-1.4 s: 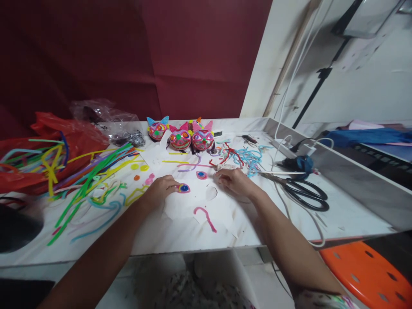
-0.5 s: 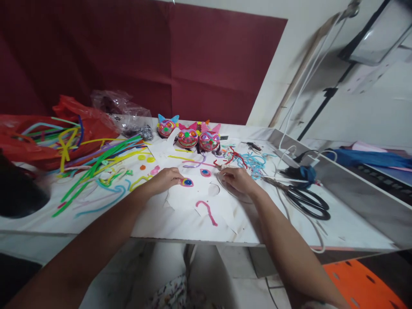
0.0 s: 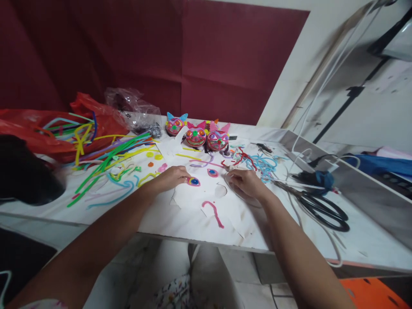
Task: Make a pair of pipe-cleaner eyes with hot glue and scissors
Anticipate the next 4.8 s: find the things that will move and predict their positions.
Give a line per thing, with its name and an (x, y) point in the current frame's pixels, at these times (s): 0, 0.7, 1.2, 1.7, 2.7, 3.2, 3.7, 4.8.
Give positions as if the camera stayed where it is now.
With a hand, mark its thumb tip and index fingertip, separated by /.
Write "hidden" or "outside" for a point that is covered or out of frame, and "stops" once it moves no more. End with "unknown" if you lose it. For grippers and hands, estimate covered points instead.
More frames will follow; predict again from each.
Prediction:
short pink pipe cleaner: (214, 209) (214, 209) (214, 209) (214, 209) (203, 185) (191, 177) (191, 177) (194, 179)
left hand: (187, 179)/(192, 180) (184, 179)/(192, 177) (185, 179)/(191, 181) (184, 175)/(183, 177) (200, 186)/(197, 192) (186, 178)/(188, 179) (187, 181)/(191, 177) (184, 182)/(190, 184)
right hand: (233, 179)/(226, 179) (232, 181)/(226, 181) (232, 181)/(226, 181) (212, 198)/(214, 199) (205, 185)/(202, 185) (196, 176)/(194, 178) (197, 178)/(193, 179) (203, 181)/(196, 182)

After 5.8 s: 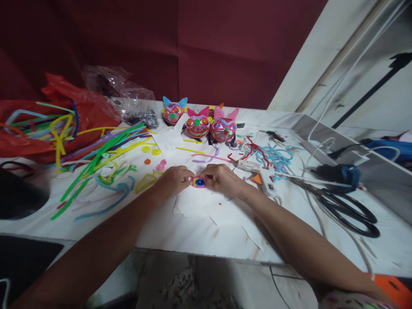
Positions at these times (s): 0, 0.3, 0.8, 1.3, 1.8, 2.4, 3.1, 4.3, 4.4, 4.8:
short pink pipe cleaner: (197, 177) (197, 177) (197, 178) (197, 177) (196, 172) (199, 173) (199, 171) (201, 167) stops
right hand: (207, 179)/(200, 182) (207, 180)/(198, 183) (207, 180)/(198, 182) (207, 178)/(198, 180) (209, 174)/(198, 171) (206, 174)/(195, 172) (211, 169)/(201, 166) (207, 168)/(203, 169) (209, 168)/(203, 168) (209, 171)/(202, 169)

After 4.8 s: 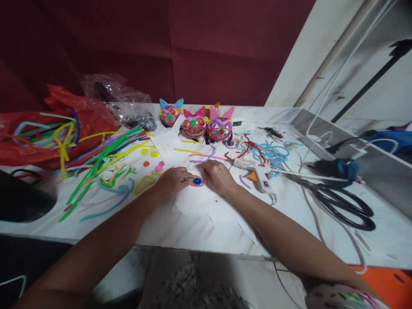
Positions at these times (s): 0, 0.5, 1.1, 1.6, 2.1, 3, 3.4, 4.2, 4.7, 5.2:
short pink pipe cleaner: (198, 167) (198, 170) (198, 171) (196, 171) (201, 177) (203, 179) (203, 178) (199, 176) (194, 173) (191, 173)
left hand: (188, 180)/(194, 181) (191, 181)/(192, 183) (191, 181)/(193, 181) (190, 180)/(193, 180) (190, 180)/(194, 181) (191, 180)/(195, 180) (190, 179)/(194, 179) (192, 173)/(193, 177) (194, 178)/(190, 182) (185, 175)/(188, 174)
right hand: (205, 171)/(199, 169) (204, 179)/(199, 183) (207, 170)/(201, 171) (201, 169)/(200, 170) (208, 172)/(201, 173) (209, 176)/(203, 179) (210, 176)/(204, 178) (204, 174)/(201, 177) (200, 174)/(195, 176) (200, 173)/(194, 175)

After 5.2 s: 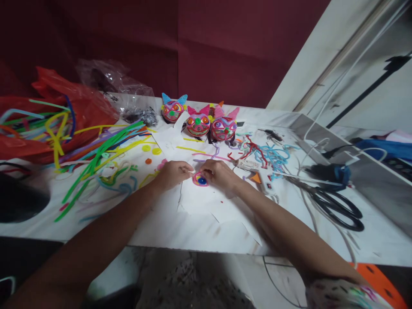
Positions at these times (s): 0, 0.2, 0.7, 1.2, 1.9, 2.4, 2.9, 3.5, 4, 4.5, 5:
short pink pipe cleaner: (196, 173) (196, 173) (198, 175) (197, 176) (198, 177) (199, 176) (199, 176) (200, 173) (201, 166) stops
left hand: (191, 175)/(193, 173) (190, 178)/(194, 174) (190, 180)/(196, 176) (191, 180)/(196, 178) (191, 179)/(198, 179) (192, 180)/(198, 180) (191, 179)/(199, 178) (196, 175)/(198, 177) (195, 170)/(196, 171) (195, 171)/(195, 172) (195, 172)/(194, 174)
right hand: (205, 172)/(199, 175) (203, 173)/(198, 176) (203, 173)/(199, 177) (201, 174)/(199, 179) (206, 175)/(198, 178) (209, 177)/(201, 179) (208, 176)/(201, 179) (204, 175)/(198, 176) (241, 157)/(237, 159) (285, 177)/(275, 172) (299, 187)/(294, 183)

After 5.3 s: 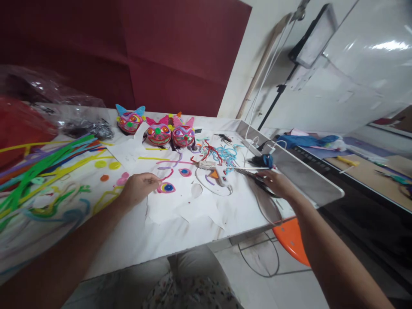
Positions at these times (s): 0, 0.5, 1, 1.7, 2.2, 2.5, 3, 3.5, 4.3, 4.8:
short pink pipe cleaner: (169, 175) (168, 179) (175, 175) (182, 180) (180, 184) (179, 192) (169, 178) (173, 182) (170, 182) (170, 179)
large black-handled scissors: (263, 183) (271, 182) (257, 189) (218, 210) (214, 210) (213, 208) (223, 182) (224, 181) (226, 184) (226, 184)
left hand: (160, 182)/(160, 184) (160, 186)/(160, 188) (169, 185)/(167, 187) (182, 186)/(178, 189) (181, 188)/(178, 191) (183, 187)/(179, 190) (170, 181)/(170, 182) (172, 184)/(175, 178) (166, 184)/(167, 190) (171, 181)/(170, 181)
right hand: (265, 182)/(256, 176) (273, 182)/(271, 175) unknown

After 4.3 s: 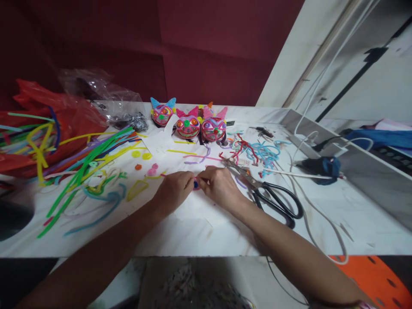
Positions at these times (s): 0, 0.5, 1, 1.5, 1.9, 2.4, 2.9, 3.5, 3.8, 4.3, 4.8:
short pink pipe cleaner: (195, 178) (196, 175) (196, 175) (194, 178) (190, 171) (187, 177) (188, 179) (187, 179) (186, 178) (187, 178) (185, 171)
left hand: (191, 180)/(192, 186) (196, 177)/(195, 177) (196, 178)/(195, 179) (195, 180)/(193, 177) (189, 171)/(187, 171) (183, 183)/(187, 178) (182, 184)/(187, 182) (182, 183)/(187, 181) (182, 182)/(187, 179) (184, 181)/(187, 181) (186, 172)/(183, 174)
right hand: (201, 181)/(197, 187) (199, 176)/(194, 179) (200, 177)/(195, 182) (199, 177)/(193, 180) (197, 171)/(193, 173) (195, 178)/(189, 181) (194, 180)/(188, 183) (196, 179)/(190, 184) (196, 179)/(189, 182) (195, 178)/(188, 181) (247, 178)/(243, 176)

